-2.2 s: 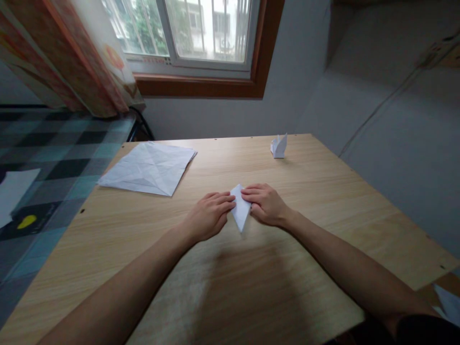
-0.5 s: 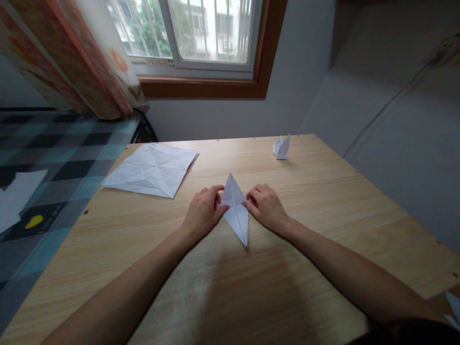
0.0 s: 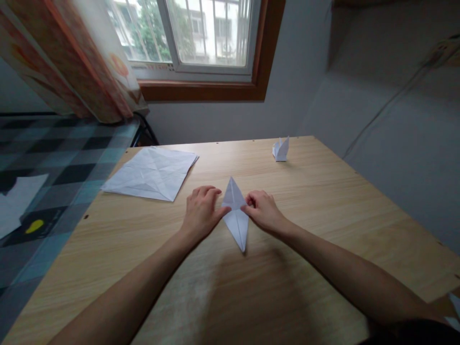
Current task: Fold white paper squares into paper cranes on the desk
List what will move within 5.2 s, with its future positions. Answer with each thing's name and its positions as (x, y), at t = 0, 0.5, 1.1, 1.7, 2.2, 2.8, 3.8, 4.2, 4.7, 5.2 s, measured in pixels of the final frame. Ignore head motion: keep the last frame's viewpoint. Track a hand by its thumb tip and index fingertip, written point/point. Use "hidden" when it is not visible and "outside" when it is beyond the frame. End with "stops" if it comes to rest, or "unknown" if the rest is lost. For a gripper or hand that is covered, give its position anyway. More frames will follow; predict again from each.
left hand: (227, 205)/(221, 194) (224, 201)/(226, 202) (224, 210)/(225, 212) (219, 204)/(221, 206) (230, 215)/(225, 216) (224, 220)/(235, 208) (228, 221)/(235, 218) (231, 221)/(236, 217) stops
right hand: (242, 207)/(245, 208) (242, 201)/(243, 203) (244, 204)/(241, 205) (245, 203)/(243, 199) (246, 209)/(237, 211) (235, 229)/(238, 226) (247, 222)/(249, 229) (244, 204)/(237, 199) (245, 207)/(239, 206) (245, 213)/(238, 204)

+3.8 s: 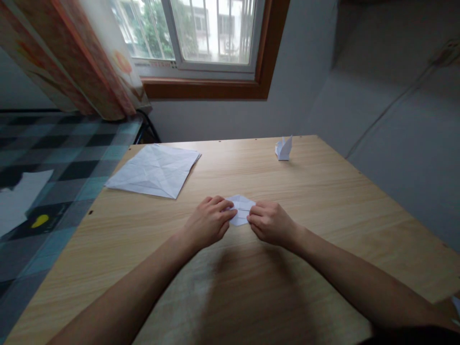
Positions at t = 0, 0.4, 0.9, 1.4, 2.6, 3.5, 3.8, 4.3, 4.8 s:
left hand: (230, 219)/(237, 216) (233, 219)/(238, 215) (236, 218)/(239, 217) (236, 218)/(238, 218) (227, 208)/(230, 204) (229, 213)/(232, 215) (228, 217)/(234, 217) (235, 217)/(234, 218) (235, 216)/(236, 216)
right hand: (249, 220)/(250, 227) (246, 202)/(239, 197) (247, 205)/(241, 204) (247, 211)/(240, 202) (244, 207)/(240, 210) (240, 219)/(241, 224) (249, 212)/(249, 218) (246, 206)/(238, 207) (239, 212)/(238, 214)

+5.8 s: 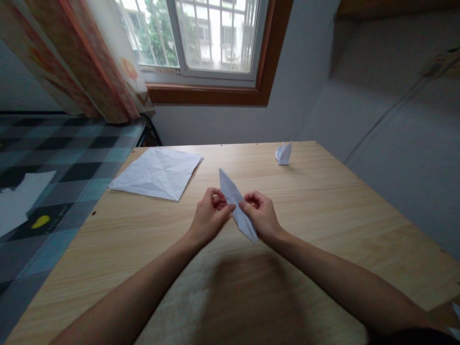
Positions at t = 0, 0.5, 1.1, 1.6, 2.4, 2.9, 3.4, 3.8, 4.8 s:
white folded paper crane: (236, 204) (237, 197) (228, 196) (226, 197) (227, 200) (232, 205) (234, 210) stops
left hand: (234, 205)/(225, 198) (238, 207)/(228, 201) (234, 207)/(235, 205) (235, 205)/(235, 207) (239, 210)/(238, 206) (238, 207)/(239, 215) (232, 202)/(226, 202) (233, 207)/(229, 204) (233, 205)/(226, 207)
right hand: (238, 202)/(242, 202) (238, 204)/(244, 204) (238, 212)/(232, 208) (243, 211)/(235, 212) (243, 214)/(233, 209) (241, 205)/(241, 199) (239, 205)/(243, 207) (242, 204)/(242, 204) (238, 207)/(246, 190)

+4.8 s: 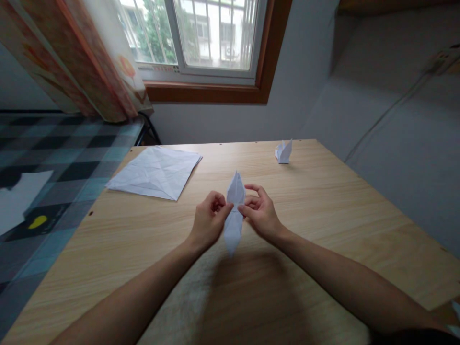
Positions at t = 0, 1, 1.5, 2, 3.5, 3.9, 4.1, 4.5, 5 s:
white folded paper crane: (235, 209) (231, 207) (239, 191) (239, 196) (236, 197) (230, 198) (227, 195) (230, 197) (240, 198)
left hand: (232, 205)/(225, 207) (229, 201)/(222, 200) (233, 209)/(233, 205) (232, 207)/(235, 207) (241, 212)/(241, 203) (239, 208)/(240, 200) (237, 207)/(239, 198) (236, 208)/(235, 204) (236, 208)/(228, 210)
right hand: (237, 206)/(245, 190) (238, 209)/(236, 202) (237, 206)/(241, 208) (239, 202)/(246, 207) (234, 214)/(241, 205) (233, 216)/(237, 208) (237, 213)/(236, 206) (236, 211)/(238, 210) (238, 207)/(244, 186)

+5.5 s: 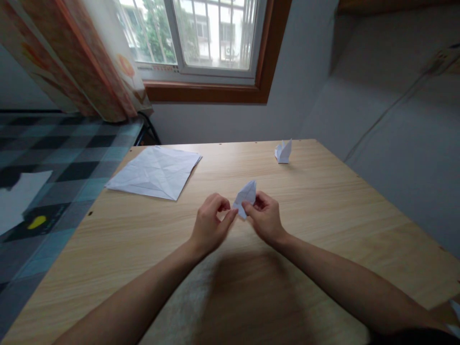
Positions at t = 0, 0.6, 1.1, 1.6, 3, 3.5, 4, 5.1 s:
white folded paper crane: (245, 199) (241, 212) (235, 217) (234, 219) (241, 200) (236, 209) (237, 211) (237, 191)
left hand: (235, 208)/(228, 213) (242, 215)/(230, 209) (234, 215)/(227, 209) (234, 213)/(227, 209) (233, 210)/(228, 213) (244, 219)/(235, 219) (241, 215)/(234, 225) (213, 193)/(204, 187)
right hand: (241, 203)/(243, 205) (240, 205)/(237, 198) (243, 209)/(245, 195) (241, 209)/(246, 201) (247, 198)/(252, 206) (238, 221)/(240, 215) (236, 226)/(241, 214) (263, 189)/(267, 186)

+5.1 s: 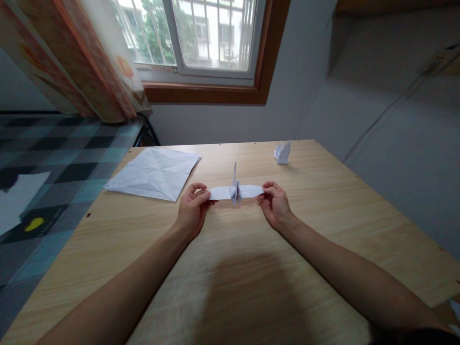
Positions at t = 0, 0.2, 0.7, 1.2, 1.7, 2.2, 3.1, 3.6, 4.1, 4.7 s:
white folded paper crane: (236, 192) (235, 191) (240, 188) (275, 156) (279, 163) stops
creased white paper square: (157, 173) (157, 173) (157, 173) (157, 173) (157, 173) (156, 171) (225, 226) (230, 223) (231, 224) (236, 217)
left hand: (212, 194)/(203, 188) (211, 192)/(201, 188) (210, 192)/(200, 189) (213, 194)/(205, 190) (225, 204)/(221, 202) (189, 192)/(177, 184) (266, 239)/(261, 227) (251, 249)/(250, 214) (225, 226)/(217, 195) (220, 214)/(207, 187)
right hand: (262, 190)/(266, 187) (262, 190)/(267, 187) (267, 185)/(268, 183) (273, 175)/(276, 165) (279, 176)/(285, 168) (270, 183)/(271, 178) (265, 186)/(263, 182) (233, 231)/(232, 195) (238, 227)/(241, 197) (258, 192)/(264, 176)

